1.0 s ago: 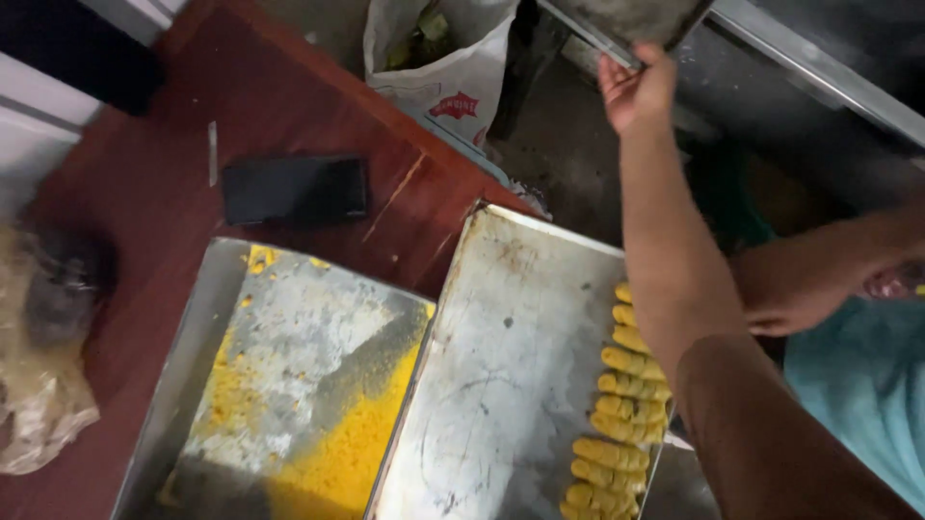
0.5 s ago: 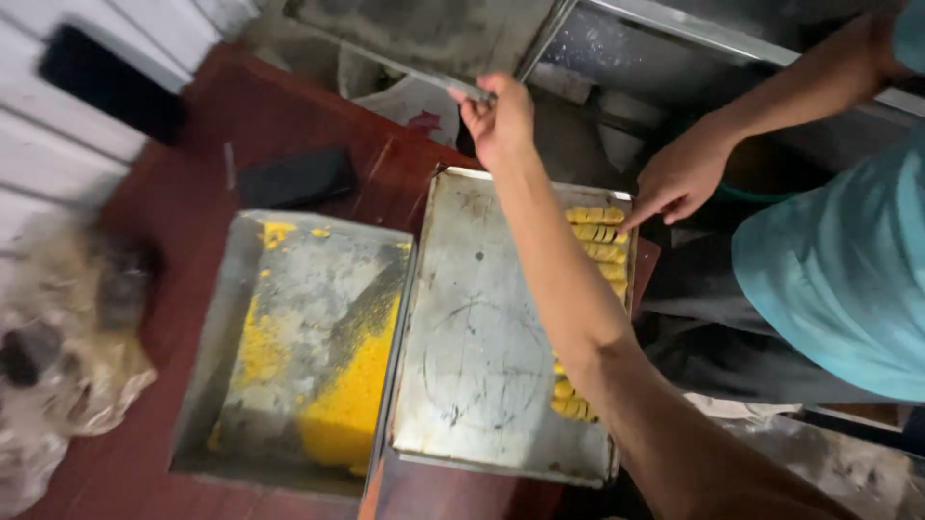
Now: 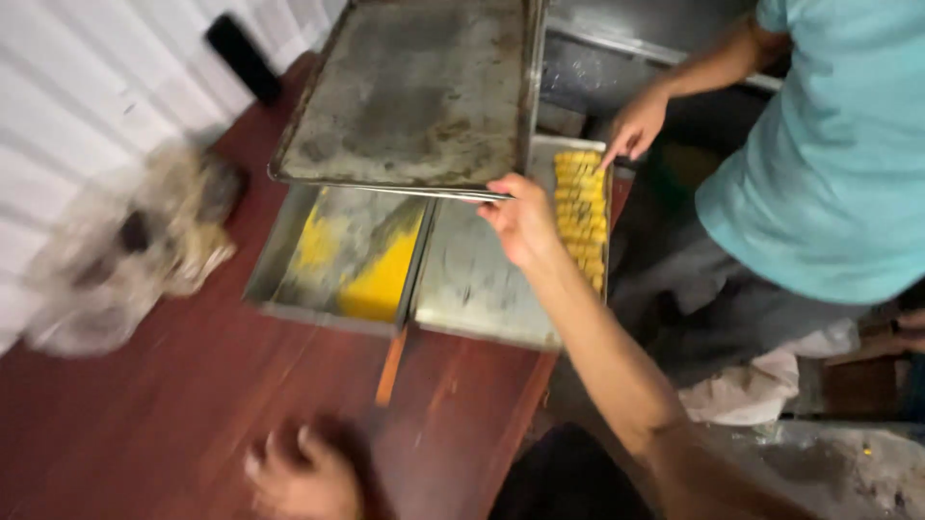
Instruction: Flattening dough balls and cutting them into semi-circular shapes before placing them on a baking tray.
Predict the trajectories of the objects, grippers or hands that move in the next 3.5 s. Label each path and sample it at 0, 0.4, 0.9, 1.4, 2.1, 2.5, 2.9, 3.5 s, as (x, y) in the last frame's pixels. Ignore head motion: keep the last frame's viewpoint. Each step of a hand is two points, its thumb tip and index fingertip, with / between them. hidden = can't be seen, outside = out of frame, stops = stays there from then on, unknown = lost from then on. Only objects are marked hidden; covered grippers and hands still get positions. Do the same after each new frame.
stack of stained metal baking trays: (412, 90) (369, 384) outside outside outside outside outside outside
left hand: (308, 436)/(282, 436) (152, 498)/(202, 458) unknown
right hand: (502, 188)/(500, 186) (570, 484)/(566, 438) outside outside outside outside outside outside

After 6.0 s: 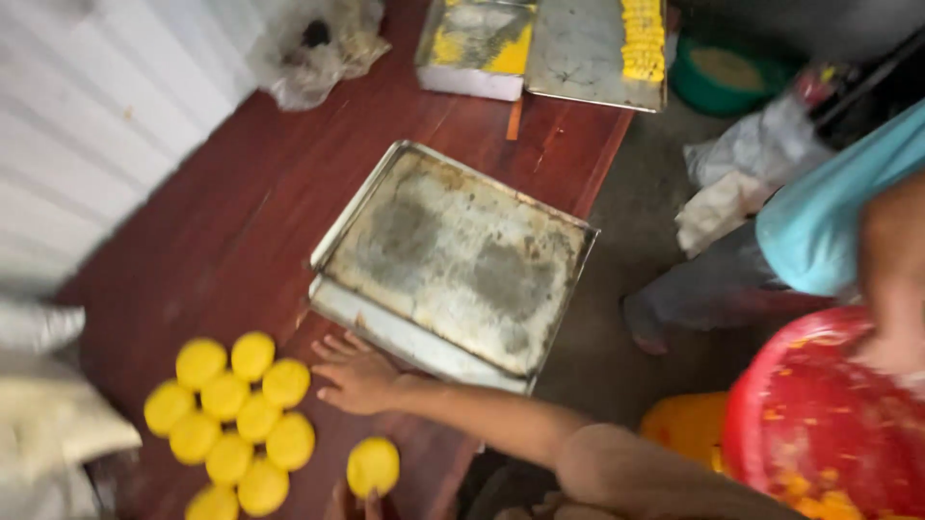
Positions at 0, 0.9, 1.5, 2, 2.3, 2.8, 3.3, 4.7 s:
yellow dough ball: (373, 467) (366, 463) (386, 432) (385, 466) (385, 443) (382, 434) (392, 441) (374, 462)
left hand: (373, 491)/(354, 474) (357, 479)/(345, 469) (357, 505)/(328, 495) outside outside outside outside outside/(342, 507)
right hand: (325, 394)/(317, 369) (383, 444)/(370, 436) (379, 440)/(360, 436) (311, 516)/(279, 466) (280, 490)/(250, 446) (287, 508)/(253, 464) (309, 452)/(299, 410) (379, 476)/(339, 441)

